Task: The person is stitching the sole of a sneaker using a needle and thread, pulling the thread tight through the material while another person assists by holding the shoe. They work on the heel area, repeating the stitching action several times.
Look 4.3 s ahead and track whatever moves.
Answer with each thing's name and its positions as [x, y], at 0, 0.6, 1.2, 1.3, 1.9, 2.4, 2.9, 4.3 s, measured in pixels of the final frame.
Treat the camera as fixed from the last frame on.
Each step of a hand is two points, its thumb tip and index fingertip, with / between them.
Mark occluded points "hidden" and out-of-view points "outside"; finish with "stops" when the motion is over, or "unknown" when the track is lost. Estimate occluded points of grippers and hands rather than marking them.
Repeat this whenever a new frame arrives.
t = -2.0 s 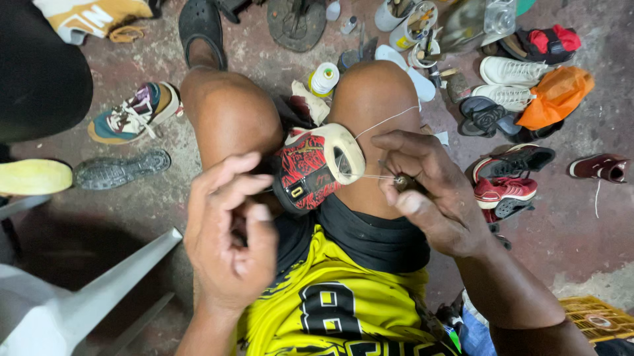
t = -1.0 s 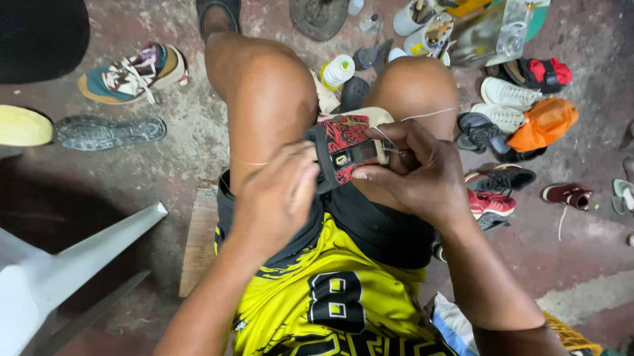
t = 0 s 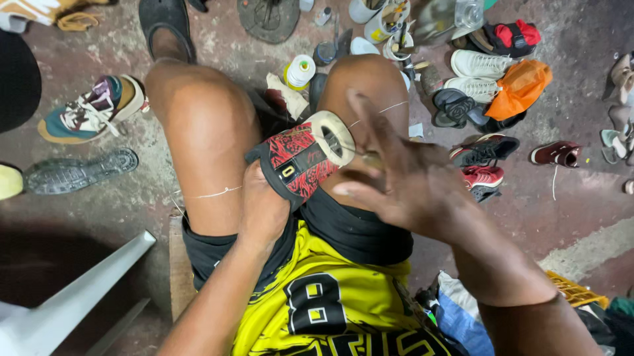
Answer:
red, black and cream sneaker: [302, 156] [297, 160] [291, 184] [291, 179] [299, 166] [295, 154] [298, 144] [293, 142]
wooden-handled stitching awl: [371, 158] [386, 146] [292, 147] [279, 134] [336, 108] [473, 111] [372, 182] [349, 176]
white stitching thread: [213, 194] [344, 152] [378, 123] [384, 121] [396, 114] [374, 134] [216, 195] [216, 195]
left hand: [306, 165]/[311, 149] [294, 176]/[297, 147] [300, 182]/[309, 170] [297, 182]/[306, 170] [272, 186]/[295, 163] [279, 156]/[301, 146] [288, 164]/[305, 153] [311, 178]/[306, 170]
right hand: [348, 197]/[360, 102] [357, 161]/[367, 157] [268, 159]/[289, 153] [257, 152]/[282, 146] [306, 111]/[308, 124] [485, 88]/[454, 92] [365, 183]/[345, 161] [387, 202]/[350, 170]

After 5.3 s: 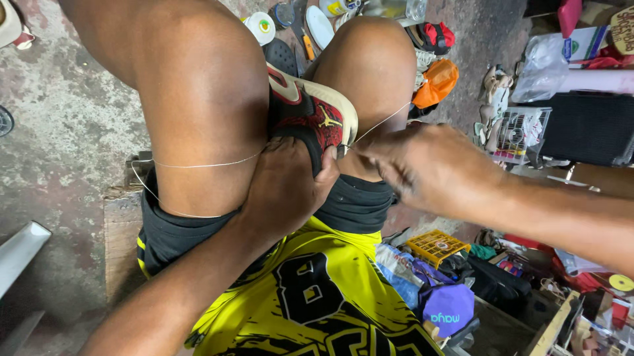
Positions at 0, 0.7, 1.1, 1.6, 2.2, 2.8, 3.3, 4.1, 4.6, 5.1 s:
red, black and cream sneaker: [312, 114] [312, 117] [315, 119] [335, 122] [335, 122] [324, 119] [329, 126] [314, 118] [326, 120] [332, 126]
wooden-handled stitching awl: [357, 150] [353, 152] [390, 148] [442, 144] [433, 128] hidden hidden [474, 94] [510, 79] [539, 58]
white stitching thread: [208, 165] [208, 165] [208, 165] [266, 191] [216, 184] [203, 185] [203, 190] [192, 192] [191, 188] [198, 183]
left hand: [332, 157]/[310, 164] [334, 156]/[313, 165] [339, 157]/[317, 156] [178, 222]/[181, 213] [363, 176]/[349, 171] [332, 146]/[336, 151] [350, 154]/[365, 139] [321, 156]/[320, 154] [321, 153]/[334, 143] [339, 149]/[357, 129]
right hand: [391, 171]/[363, 156] [401, 178]/[356, 150] [371, 162]/[379, 157] [466, 157]/[434, 134] [447, 141]/[433, 120] [451, 152]/[417, 127] [445, 156]/[405, 132] [408, 140]/[384, 108] [400, 130]/[402, 110] [385, 122]/[432, 99]

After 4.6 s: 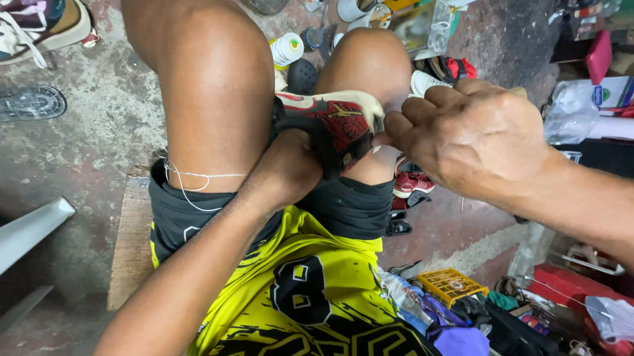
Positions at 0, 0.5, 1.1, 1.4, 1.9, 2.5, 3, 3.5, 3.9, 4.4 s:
red, black and cream sneaker: [332, 124] [332, 126] [363, 131] [363, 131] [363, 131] [362, 128] [368, 133] [366, 129] [363, 124] [321, 140]
wooden-handled stitching awl: [513, 95] [543, 75] [408, 125] [400, 126] [424, 132] [458, 140] [445, 121] [438, 111] [383, 170] [379, 171]
white stitching thread: [206, 177] [211, 171] [270, 154] [375, 132] [319, 128] [363, 158] [344, 157] [327, 180] [362, 165] [266, 184]
left hand: [328, 156]/[343, 149] [344, 153]/[363, 135] [258, 157]/[254, 143] [359, 145]/[351, 125] [331, 111]/[338, 93] [347, 177]/[380, 109] [374, 192]/[370, 82] [378, 186]/[366, 75] [378, 179]/[360, 71] [261, 184]/[251, 180]
right hand: [403, 138]/[406, 120] [389, 129]/[436, 111] [391, 144]/[429, 128] [385, 148]/[416, 132] [371, 169]/[377, 130] [409, 148]/[413, 145] [379, 112]/[379, 114] [469, 93]/[443, 83] [388, 168]/[390, 127] [345, 205]/[353, 139]

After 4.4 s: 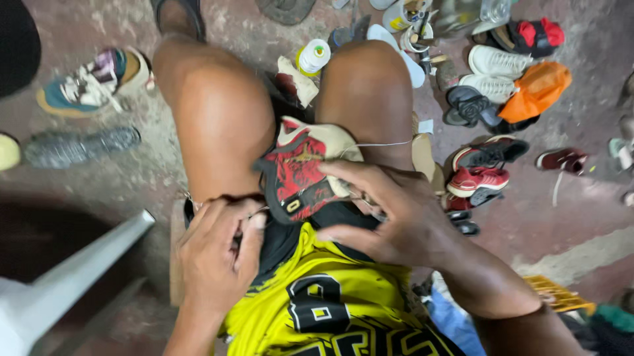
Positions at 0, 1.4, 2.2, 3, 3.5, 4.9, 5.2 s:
red, black and cream sneaker: [307, 168] [319, 160] [311, 160] [304, 160] [308, 176] [295, 109] [294, 108]
wooden-handled stitching awl: [369, 198] [379, 173] [407, 168] [373, 149] [301, 121] [394, 181] [390, 179]
white stitching thread: [263, 210] [221, 194] [221, 194] [216, 188] [227, 199] [213, 186] [213, 186]
left hand: [256, 211]/[245, 209] [329, 179]/[331, 168] [317, 174]/[319, 160] [316, 178]/[325, 158] [319, 179]/[329, 173] [301, 155]/[297, 129] [302, 156]/[299, 130]
right hand: [334, 232]/[338, 167] [340, 198]/[350, 156] [387, 198]/[388, 113] [351, 152]/[352, 165] [280, 134]/[306, 134] [377, 174]/[362, 146] [371, 173]/[355, 146]

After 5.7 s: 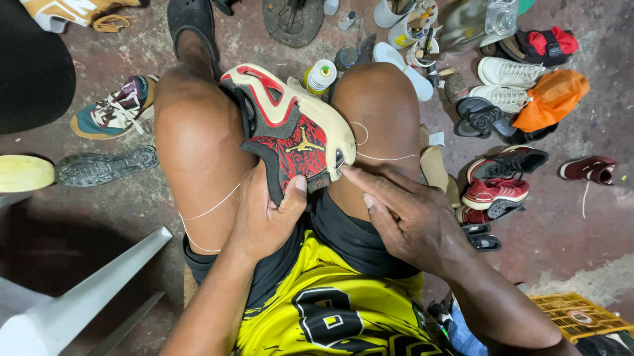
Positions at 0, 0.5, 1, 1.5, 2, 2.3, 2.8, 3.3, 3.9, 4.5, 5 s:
red, black and cream sneaker: [289, 131] [302, 129] [315, 124] [320, 124] [316, 117] [310, 133] [338, 156] [338, 156] [324, 150] [324, 158] [324, 158]
wooden-handled stitching awl: [381, 200] [352, 179] hidden hidden hidden hidden [427, 191] [433, 194] hidden hidden hidden
white stitching thread: [213, 208] [213, 208] [213, 208] [213, 208] [213, 208] [213, 208] [215, 219] [317, 224] [231, 214] [220, 221] [223, 220]
left hand: [302, 181]/[297, 156] [313, 184]/[304, 165] [321, 188]/[311, 178] [326, 183]/[311, 180] [326, 181]/[317, 168] [295, 212]/[279, 198] [276, 246]/[251, 212] [270, 250]/[259, 243] [322, 185]/[316, 201] [337, 197]/[355, 181] [333, 190]/[352, 178]
right hand: [369, 199]/[349, 167] [392, 215]/[358, 177] [409, 204]/[388, 185] [385, 197]/[354, 168] [370, 192]/[340, 163] [403, 196]/[385, 167] [463, 213]/[437, 176] [455, 212]/[439, 184] [422, 225]/[390, 191] [399, 224]/[360, 183] [401, 200]/[377, 170]

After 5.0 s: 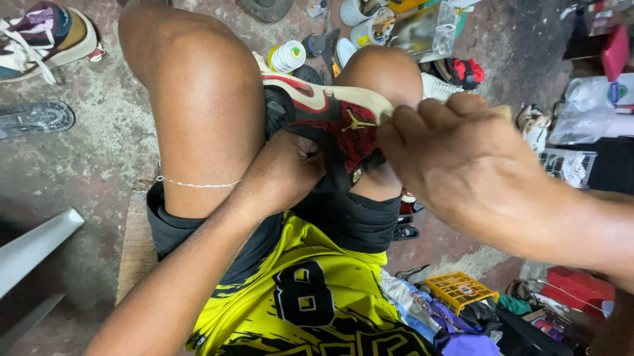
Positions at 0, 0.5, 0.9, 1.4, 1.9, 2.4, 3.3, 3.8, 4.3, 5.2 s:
red, black and cream sneaker: [329, 124] [331, 134] [328, 133] [329, 124] [329, 124] [329, 124] [329, 124] [330, 108] [325, 123] [309, 131]
wooden-handled stitching awl: hidden hidden hidden [415, 113] [407, 127] [401, 138] [371, 164] hidden hidden [397, 154]
white stitching thread: [203, 185] [206, 191] [205, 189] [369, 124] [385, 138] [305, 124] [342, 154] [338, 174] [328, 180] [358, 161]
left hand: [339, 156]/[359, 145] [329, 165]/[344, 170] [327, 161]/[344, 155] [269, 161]/[269, 144] [375, 138]/[377, 123] [320, 128]/[321, 99] [354, 139]/[368, 103] [369, 189]/[386, 87] [374, 198]/[378, 86] [270, 154]/[275, 137]
right hand: [422, 160]/[401, 132] [399, 150]/[414, 123] [388, 142]/[439, 114] [404, 127]/[458, 114] [387, 153]/[427, 134] [387, 153]/[394, 124] [368, 175]/[374, 160] [354, 153]/[356, 146] [517, 46]/[510, 42] [365, 190]/[370, 115]

